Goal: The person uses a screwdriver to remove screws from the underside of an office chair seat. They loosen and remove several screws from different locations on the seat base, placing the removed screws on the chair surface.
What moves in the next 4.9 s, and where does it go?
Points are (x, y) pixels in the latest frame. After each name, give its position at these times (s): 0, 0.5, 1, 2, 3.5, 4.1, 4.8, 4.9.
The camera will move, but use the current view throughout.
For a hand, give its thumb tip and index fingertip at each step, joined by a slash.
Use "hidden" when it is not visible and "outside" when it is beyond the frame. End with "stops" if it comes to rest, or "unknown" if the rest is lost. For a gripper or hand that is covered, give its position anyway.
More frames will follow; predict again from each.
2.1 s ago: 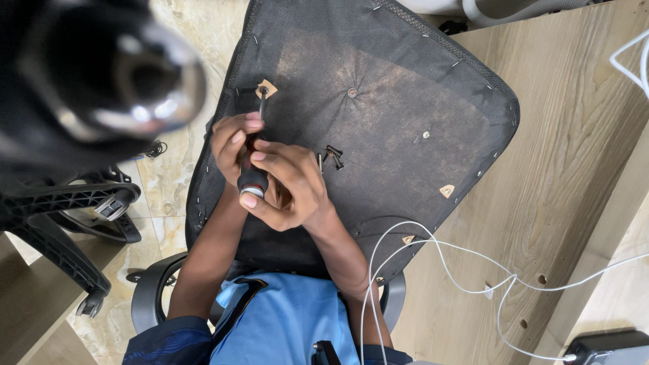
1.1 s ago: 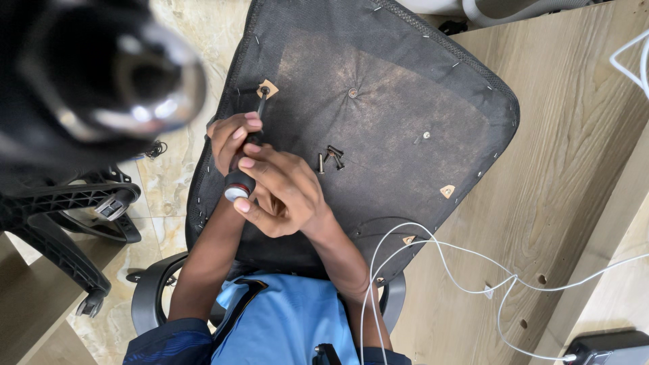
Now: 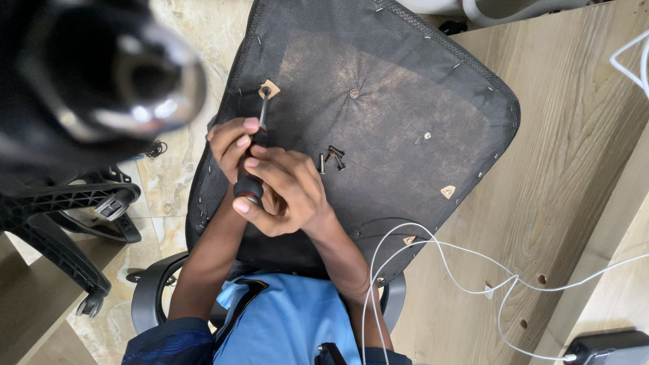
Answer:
black and red screwdriver: (256, 150) (254, 150) (254, 151) (259, 150) (386, 120) (380, 144) (375, 152) (367, 146)
black office chair seat: (351, 138) (351, 138) (351, 138) (351, 138) (351, 138) (358, 150) (352, 149) (352, 149)
left hand: (260, 156)/(248, 138) (277, 142)/(254, 135) (277, 142)/(260, 130) (274, 146)/(250, 136) (268, 96)/(242, 66) (275, 118)/(238, 98) (277, 119)/(268, 111) (278, 123)/(275, 115)
right hand: (236, 200)/(246, 178) (241, 191)/(238, 190) (237, 200)/(237, 198) (244, 200)/(245, 196) (422, 114)/(447, 104) (409, 138)/(439, 126) (401, 164)/(444, 153) (387, 163)/(434, 152)

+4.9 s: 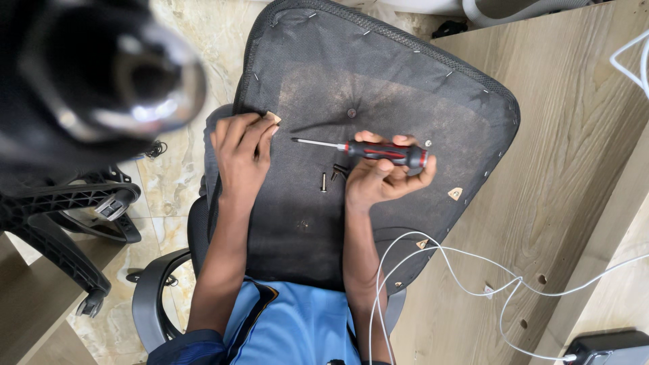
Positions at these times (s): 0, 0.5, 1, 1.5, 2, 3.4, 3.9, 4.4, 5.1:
black and red screwdriver: (365, 150) (333, 155) (327, 148) (302, 156) (291, 161) (271, 180) stops
left hand: (276, 127)/(272, 119) (272, 128)/(268, 117) (269, 133)/(271, 117) (269, 127)/(269, 113) (268, 129)/(266, 119) (281, 189)/(272, 161) (258, 187)/(263, 162) (270, 187)/(258, 167) (270, 183)/(256, 164)
right hand: (385, 167)/(432, 156) (340, 173)/(389, 168) (327, 171)/(375, 166) (308, 178)/(331, 160) (287, 175)/(305, 186) (267, 210)/(283, 195) (252, 215)/(245, 220) (254, 225)/(264, 207) (261, 216)/(276, 203)

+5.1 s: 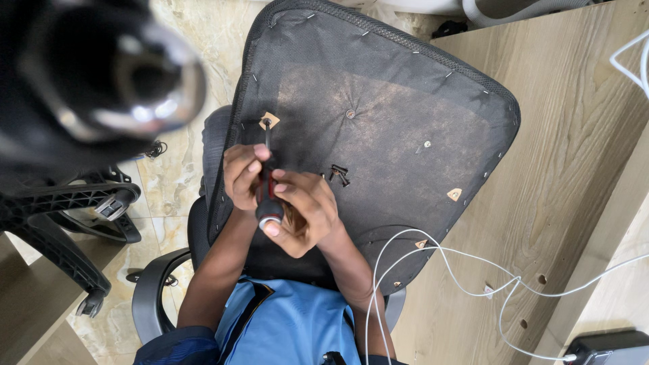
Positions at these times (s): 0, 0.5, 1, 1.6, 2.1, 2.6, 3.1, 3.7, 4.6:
black and red screwdriver: (269, 179) (265, 178) (271, 179) (286, 182) (287, 179) (277, 180) (276, 180) (277, 179) (272, 180)
left hand: (269, 183)/(255, 164) (276, 168)/(267, 156) (274, 182)/(268, 163) (294, 180)/(284, 162) (292, 200)/(287, 162) (289, 169)/(281, 157) (280, 198)/(276, 167) (278, 177)/(268, 168) (281, 179)/(273, 163)
right hand: (261, 216)/(276, 204) (253, 224)/(253, 223) (256, 219)/(255, 227) (272, 233)/(278, 221) (280, 213)/(283, 225) (263, 211)/(273, 228) (266, 220)/(272, 227) (274, 222)/(279, 212) (264, 224)/(272, 233)

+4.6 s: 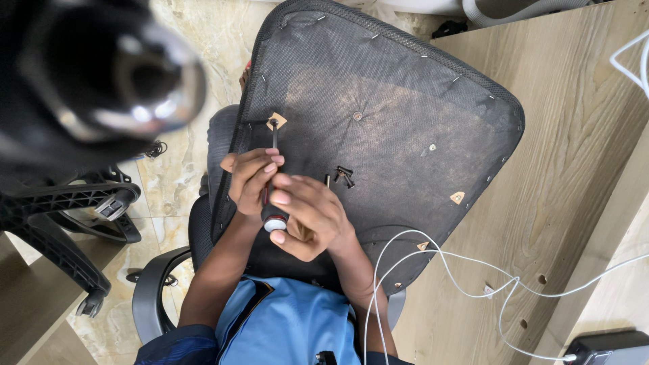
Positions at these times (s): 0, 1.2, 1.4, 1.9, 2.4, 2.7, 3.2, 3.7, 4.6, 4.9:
left hand: (284, 180)/(276, 164) (279, 178)/(267, 162) (291, 178)/(281, 165) (283, 189)/(271, 177) (278, 180)/(269, 162) (278, 184)/(271, 164) (267, 195)/(258, 173) (276, 179)/(269, 167) (288, 181)/(264, 171) (278, 181)/(270, 165)
right hand: (267, 224)/(275, 234) (263, 216)/(261, 227) (263, 219)/(266, 200) (262, 216)/(253, 226) (264, 218)/(253, 225) (256, 222)/(251, 231) (253, 225)/(248, 233) (249, 224)/(243, 234) (266, 209)/(253, 233) (262, 215)/(255, 226)

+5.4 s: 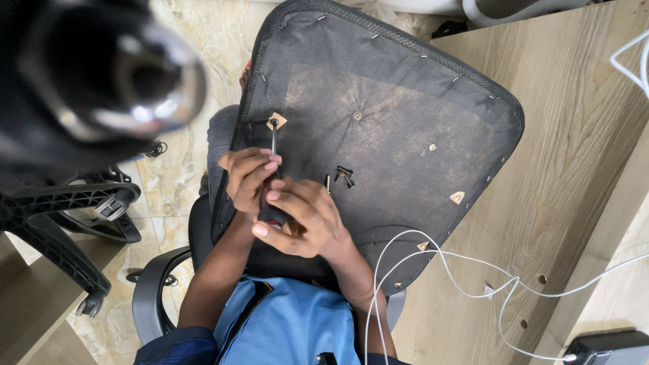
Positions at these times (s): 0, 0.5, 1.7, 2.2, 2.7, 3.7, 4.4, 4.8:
black and red screwdriver: (273, 179) (271, 179) (278, 181) (273, 180) (282, 181) (284, 152) stops
left hand: (285, 181)/(275, 163) (274, 181)/(267, 163) (279, 191)/(273, 174) (278, 181)/(271, 158) (297, 176)/(281, 170) (227, 126)/(222, 113) (239, 128)/(242, 115) (248, 133)/(259, 115)
right hand: (259, 219)/(255, 227) (253, 225)/(250, 230) (257, 219)/(253, 225) (258, 223)/(258, 227) (266, 227)/(269, 223) (280, 167)/(278, 170) (278, 173)/(290, 174) (276, 166)/(293, 168)

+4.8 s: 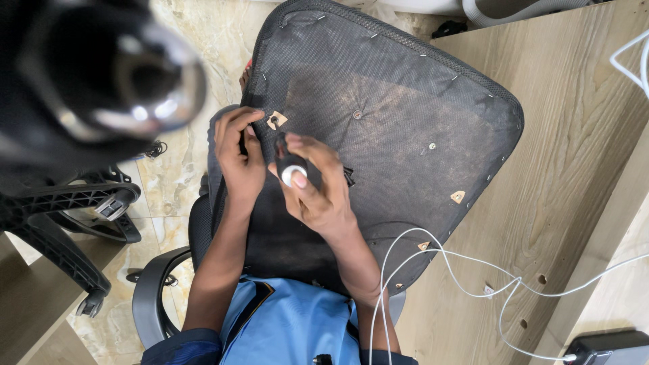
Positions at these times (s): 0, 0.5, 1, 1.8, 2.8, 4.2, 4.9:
black and red screwdriver: (286, 153) (283, 154) (281, 155) (284, 155) (281, 153) (283, 157) (367, 149)
left hand: (248, 133)/(259, 115) (259, 137)/(270, 116) (255, 146)/(269, 117) (253, 145)/(268, 117) (259, 144)/(267, 115) (265, 141)/(271, 117) (278, 123)/(269, 117)
right hand: (275, 166)/(292, 168) (282, 178)/(287, 175) (271, 181)/(288, 163) (274, 170)/(285, 175) (268, 167)/(288, 176) (267, 168)/(288, 178) (370, 161)/(433, 178)

